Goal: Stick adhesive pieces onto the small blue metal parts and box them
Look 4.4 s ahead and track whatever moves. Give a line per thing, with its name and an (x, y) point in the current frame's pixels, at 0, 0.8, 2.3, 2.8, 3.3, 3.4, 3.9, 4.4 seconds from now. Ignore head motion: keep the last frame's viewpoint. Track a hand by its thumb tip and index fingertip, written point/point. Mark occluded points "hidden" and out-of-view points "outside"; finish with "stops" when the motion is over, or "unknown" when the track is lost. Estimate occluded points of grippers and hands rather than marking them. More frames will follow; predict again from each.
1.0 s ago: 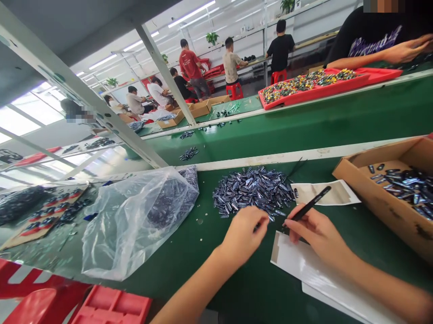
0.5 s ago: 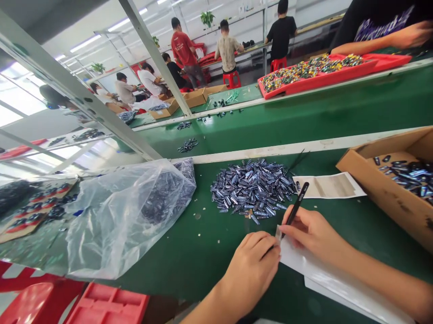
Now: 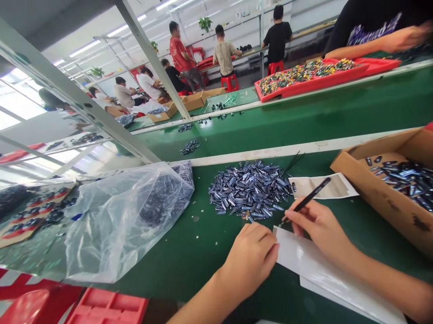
black tweezers: (306, 200) (325, 192) (336, 195) (320, 190) (316, 192) (316, 192) (317, 194) (316, 211)
left hand: (276, 242)/(275, 246) (278, 209)/(279, 213) (301, 219)/(292, 218) (305, 222)/(293, 219) (301, 223)/(293, 220) (301, 224)/(293, 221) (297, 222)/(293, 219) (298, 219)/(295, 217)
right hand: (285, 210)/(291, 216) (298, 196)/(303, 199) (306, 196)/(304, 203) (300, 197)/(305, 202) (298, 203)/(303, 204) (297, 204)/(301, 207) (294, 205)/(300, 210) (298, 214)/(294, 216)

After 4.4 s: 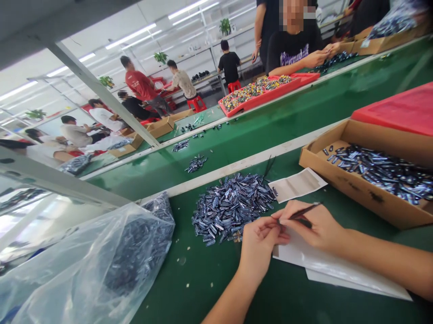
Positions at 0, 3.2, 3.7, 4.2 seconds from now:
black tweezers: (299, 213) (314, 228) (296, 207) (281, 199)
white adhesive backing sheet: (338, 265) (333, 256) (325, 261) (325, 261)
right hand: (285, 221)/(282, 224) (330, 242)/(336, 231) (310, 223)/(329, 226) (279, 208)/(278, 207)

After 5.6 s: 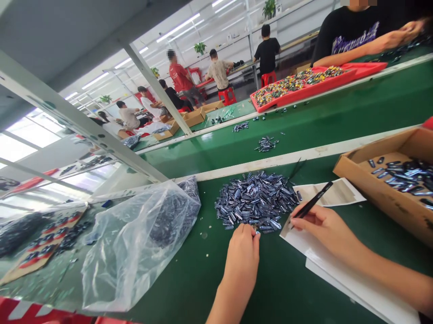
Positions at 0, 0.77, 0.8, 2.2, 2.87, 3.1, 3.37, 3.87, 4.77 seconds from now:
black tweezers: (311, 203) (303, 205) (304, 204) (305, 206) (308, 206) (315, 217) (337, 250) (325, 233) (310, 211)
white adhesive backing sheet: (344, 275) (344, 275) (344, 275) (343, 282) (349, 290) stops
small blue metal part: (257, 232) (282, 230) (283, 230) (286, 232) (286, 232) (285, 230) (285, 229) (413, 163) hidden
left hand: (253, 235)/(256, 241) (286, 236)/(287, 230) (288, 237)/(288, 231) (293, 239)/(293, 234) (298, 238)/(294, 234) (295, 234)/(292, 231) (294, 229)/(290, 228) (400, 172)/(415, 172) (274, 223)/(278, 226)
right hand: (290, 219)/(292, 218) (289, 214)/(294, 218) (289, 214)/(294, 218) (288, 219)/(289, 224) (289, 219)/(288, 225) (291, 226)/(290, 231) (298, 239)/(292, 239) (304, 203)/(300, 206) (293, 226)/(294, 225)

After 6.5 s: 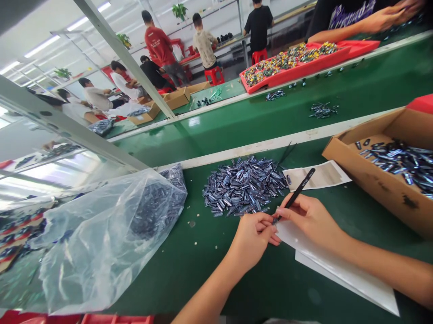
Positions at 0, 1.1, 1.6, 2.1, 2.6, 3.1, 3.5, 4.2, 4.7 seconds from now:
black tweezers: (296, 194) (308, 210) (297, 203) (289, 198) (290, 197) (293, 195) (296, 194) (307, 187) (304, 193)
small blue metal part: hidden hidden hidden hidden hidden (263, 216) (267, 212) (277, 219) (280, 220)
left hand: (278, 228)/(278, 225) (278, 219)/(276, 221) (396, 132)/(412, 135) (272, 245)/(281, 243) (264, 236)/(271, 235) (258, 222)/(262, 225) (264, 229)/(273, 221) (283, 224)/(282, 218) (294, 231)/(285, 225)
right hand: (277, 210)/(280, 214) (293, 212)/(292, 210) (281, 206)/(291, 221) (274, 211)/(279, 217) (274, 211)/(278, 216) (276, 209)/(282, 215) (279, 205)/(284, 210) (290, 195)/(295, 200) (284, 210)/(288, 215)

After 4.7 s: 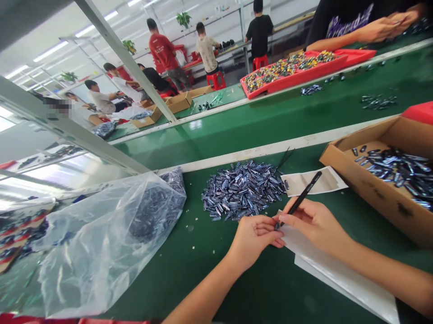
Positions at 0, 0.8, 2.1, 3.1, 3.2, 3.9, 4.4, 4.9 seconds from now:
black tweezers: (300, 199) (301, 206) (295, 199) (291, 201) (292, 201) (299, 198) (298, 202) (298, 203)
left hand: (290, 236)/(282, 230) (292, 239)/(284, 233) (285, 195)/(291, 196) (257, 221)/(253, 231) (257, 219)/(253, 228) (274, 230)/(270, 225) (285, 235)/(280, 229) (285, 235)/(279, 230)

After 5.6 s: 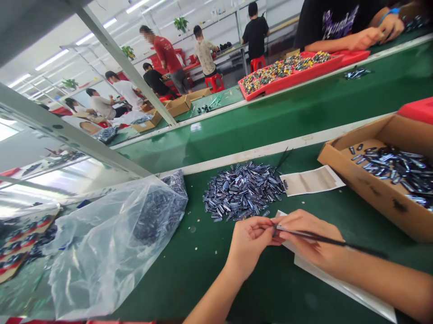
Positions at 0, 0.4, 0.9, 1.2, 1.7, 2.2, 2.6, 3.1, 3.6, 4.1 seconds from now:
black tweezers: (323, 239) (302, 220) (286, 205) (283, 208) (283, 208) (294, 200) (306, 191) (304, 195) (306, 197) (327, 198)
small blue metal part: (275, 229) (349, 162) hidden hidden hidden hidden hidden hidden hidden hidden
small blue metal part: hidden hidden hidden hidden hidden (264, 214) (277, 217) (279, 223) (279, 223) (276, 208)
left hand: (281, 228)/(277, 226) (350, 172)/(357, 165) (266, 204)/(273, 205) (267, 243)/(274, 247) (266, 243)/(274, 248) (263, 216)/(266, 218) (285, 223)/(281, 217) (291, 230)/(285, 226) (290, 230)/(285, 225) (277, 208)/(278, 209)
right hand: (288, 235)/(282, 234) (286, 203)/(284, 204) (272, 225)/(278, 226) (270, 226)/(277, 231) (270, 227)/(276, 231) (277, 211)/(282, 217) (284, 204)/(289, 208) (282, 212)/(285, 216) (282, 213)/(284, 219) (294, 205)/(293, 203)

